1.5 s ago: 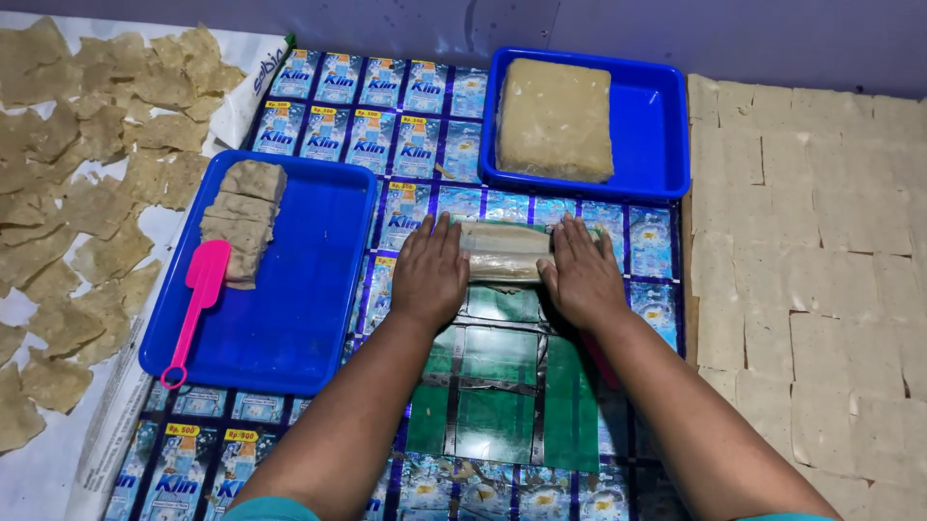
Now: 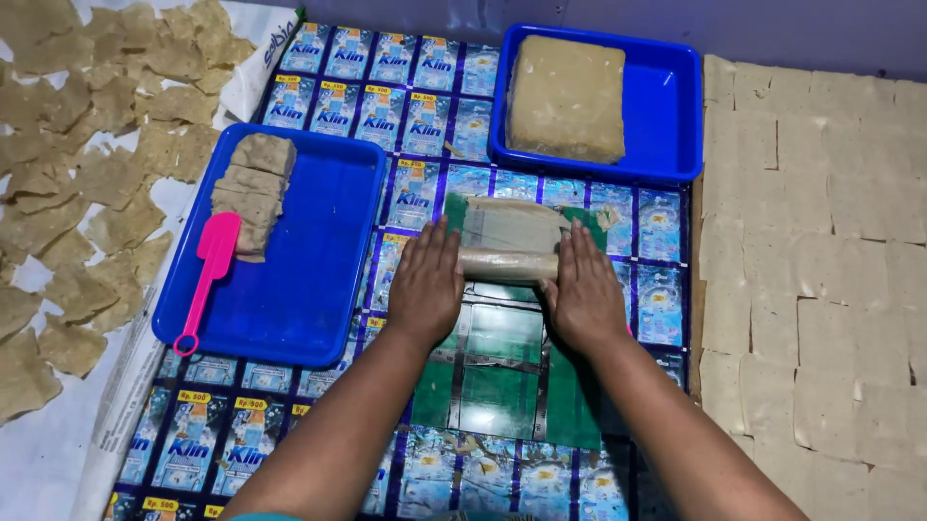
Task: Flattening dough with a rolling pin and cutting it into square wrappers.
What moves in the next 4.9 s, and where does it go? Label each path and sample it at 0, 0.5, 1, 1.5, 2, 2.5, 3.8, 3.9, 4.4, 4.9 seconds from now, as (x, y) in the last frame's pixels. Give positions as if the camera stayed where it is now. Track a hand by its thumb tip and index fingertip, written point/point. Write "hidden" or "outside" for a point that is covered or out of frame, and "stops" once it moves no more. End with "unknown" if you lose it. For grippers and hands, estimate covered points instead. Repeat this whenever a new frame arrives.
plastic-wrapped wooden rolling pin: (507, 265) (507, 244) (512, 203) (505, 224) (501, 265) (404, 231) (397, 228) stops
pink plastic spatula: (608, 335) (608, 335) (608, 335) (608, 335) (608, 335) (610, 339) (547, 268) (549, 264) (549, 236) (509, 252)
left hand: (458, 269)/(455, 234) (469, 225)/(459, 195) (473, 136)/(461, 112) (475, 186)/(460, 157) (460, 299)/(447, 258) (409, 286)/(377, 260) (414, 292)/(393, 257) stops
right hand: (543, 280)/(566, 234) (539, 237)/(566, 197) (546, 150)/(560, 110) (535, 198)/(555, 161) (617, 310)/(629, 286) (604, 358)/(619, 351) (545, 276)/(556, 283) (544, 271)/(554, 280) (547, 244)/(554, 251) (506, 261)/(521, 258)

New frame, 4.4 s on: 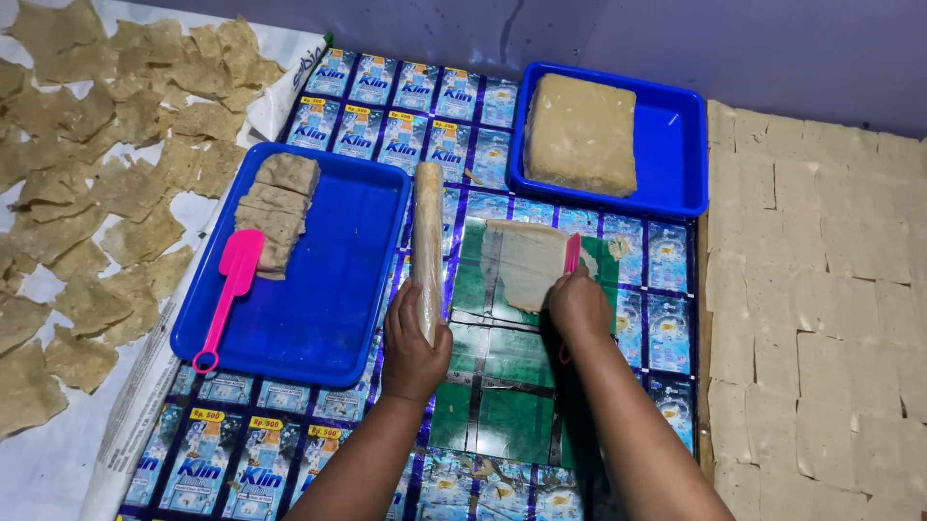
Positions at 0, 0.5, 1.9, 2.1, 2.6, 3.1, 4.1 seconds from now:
pink plastic spatula: (571, 269) (535, 285) (507, 251) (510, 240) (622, 245) (618, 241) (544, 228)
right hand: (569, 277)/(573, 283) (533, 294)/(545, 290) (505, 261)/(515, 260) (508, 249)/(517, 250) (622, 250)/(616, 249) (616, 246)/(615, 246) (547, 238)/(544, 232)

